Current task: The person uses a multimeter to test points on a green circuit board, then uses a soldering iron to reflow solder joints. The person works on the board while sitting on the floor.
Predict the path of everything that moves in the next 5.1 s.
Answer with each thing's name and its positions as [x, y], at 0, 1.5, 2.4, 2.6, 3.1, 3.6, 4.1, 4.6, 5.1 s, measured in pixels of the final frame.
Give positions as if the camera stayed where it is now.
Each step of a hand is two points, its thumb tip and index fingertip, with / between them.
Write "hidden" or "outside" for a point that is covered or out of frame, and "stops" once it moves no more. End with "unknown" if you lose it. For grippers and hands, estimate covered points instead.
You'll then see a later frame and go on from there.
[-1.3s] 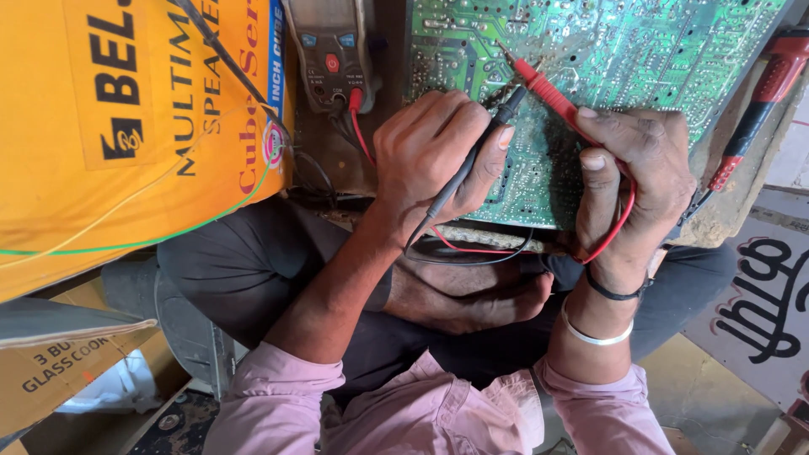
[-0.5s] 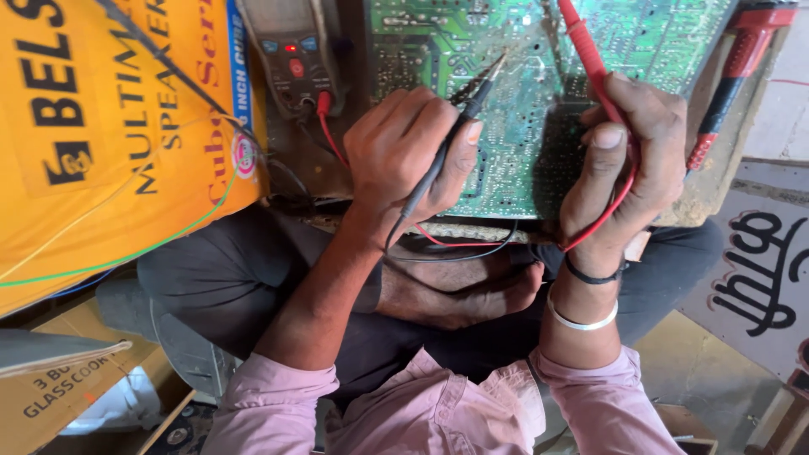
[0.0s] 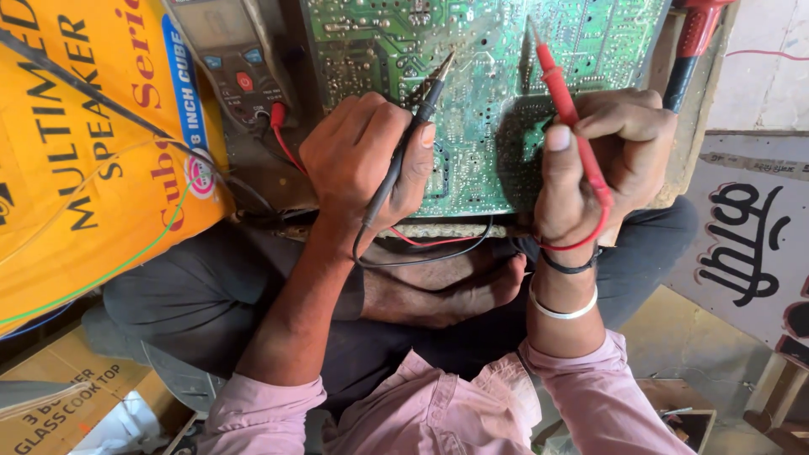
red multimeter probe: [566, 109] [574, 191] [568, 192] [573, 194] [572, 187] stops
right hand: [557, 124]/[591, 116] [533, 169]/[531, 145] [528, 169]/[526, 142] [531, 164]/[529, 142] [533, 153]/[529, 138] [546, 155]/[540, 137] [535, 159]/[529, 138] stops

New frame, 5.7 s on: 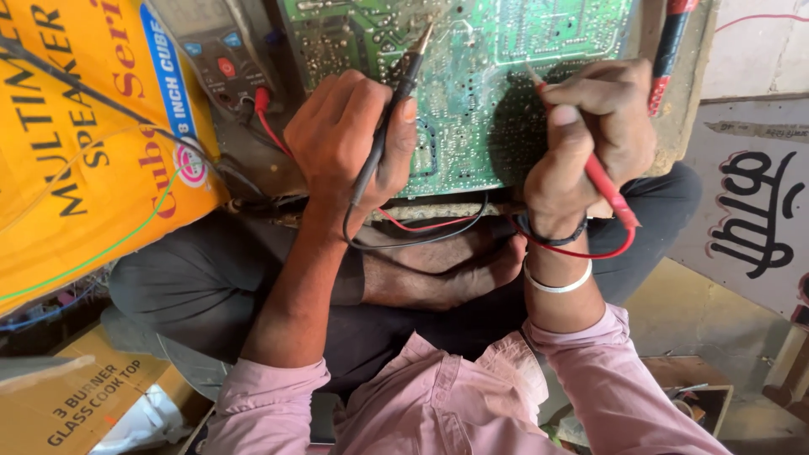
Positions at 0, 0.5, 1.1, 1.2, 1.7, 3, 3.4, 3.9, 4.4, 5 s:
red multimeter probe: [582, 149] [563, 137] [550, 145] [529, 157] [401, 190] [256, 143] [251, 136] [257, 140] [261, 133] [288, 137]
black multimeter probe: [389, 114] [393, 114] [384, 129] [384, 145] [355, 160] [190, 112] [189, 112] [193, 109] [202, 114] [247, 206]
red and black soldering iron: [680, 6] [680, 6] [680, 6] [680, 6] [680, 6] [667, 59] [797, 125] [776, 384] [606, 184] [602, 149]
left hand: [415, 95]/[387, 115] [418, 95]/[385, 114] [410, 117]/[383, 118] [414, 134]/[385, 129] [365, 152]/[400, 147] [149, 139]/[263, 117] [147, 131]/[266, 111] [160, 138]/[271, 116] [174, 123]/[278, 98] [219, 123]/[299, 107]
right hand: [558, 102]/[553, 91] [539, 86]/[541, 81] [515, 126]/[559, 124] [496, 150]/[537, 143] [425, 223]/[409, 172] [719, 132]/[722, 81] [794, 161]/[766, 141] [792, 381]/[782, 371] [659, 197]/[636, 166] [650, 160]/[626, 145]

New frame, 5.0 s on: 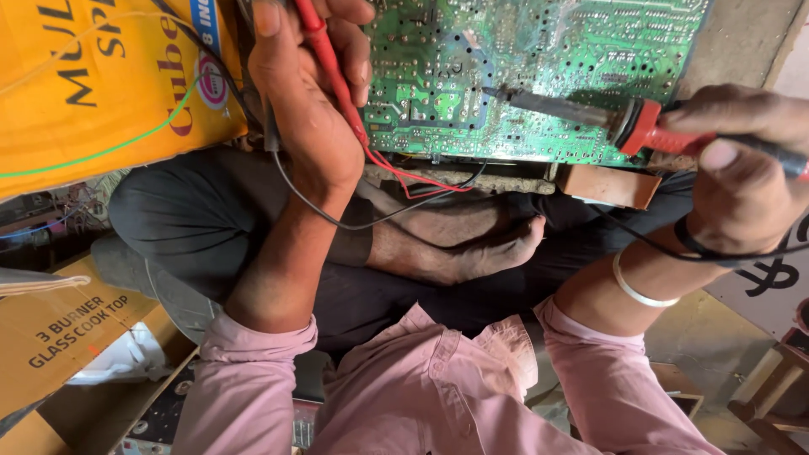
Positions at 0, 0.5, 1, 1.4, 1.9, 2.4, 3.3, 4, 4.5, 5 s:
red multimeter probe: [326, 57] [323, 59] [327, 60] [335, 63] [338, 69] stops
red and black soldering iron: [655, 133] [657, 124] [658, 124] [668, 136] [676, 127] [670, 138] [673, 136] [677, 132] [683, 132] [686, 118]
left hand: [254, 21]/[342, 26] [242, 18]/[327, 36] [245, 15]/[326, 42] [254, 16]/[336, 52] [260, 11]/[341, 56] [253, 27]/[329, 60] stops
right hand: [713, 147]/[686, 130] [706, 152]/[684, 127] [700, 152]/[683, 129] [714, 156]/[696, 131] [727, 150]/[702, 132] [715, 171]/[692, 147] [721, 171]/[700, 140] [732, 164]/[704, 139] [733, 163]/[712, 133] [726, 158]/[706, 117]

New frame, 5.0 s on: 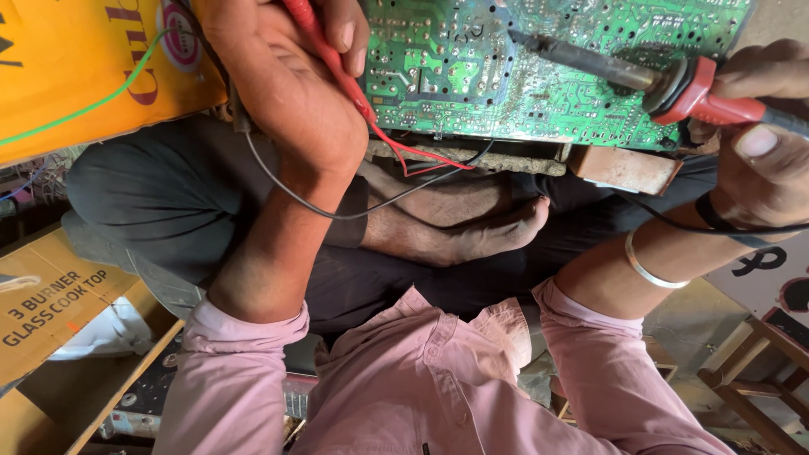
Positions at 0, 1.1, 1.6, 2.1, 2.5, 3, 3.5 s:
red and black soldering iron: [703, 99] [689, 106] [691, 108] [685, 113] [682, 109] [704, 94] [700, 102]
left hand: outside/[309, 23] outside/[317, 27] outside/[311, 36] outside/[294, 31] outside/[295, 29] outside/[303, 29] outside/[311, 35]
right hand: [741, 143]/[721, 97] [740, 133]/[714, 95] [736, 137]/[717, 99] [722, 149]/[716, 110] [732, 139]/[712, 98] [759, 125]/[730, 94] [749, 136]/[722, 95]

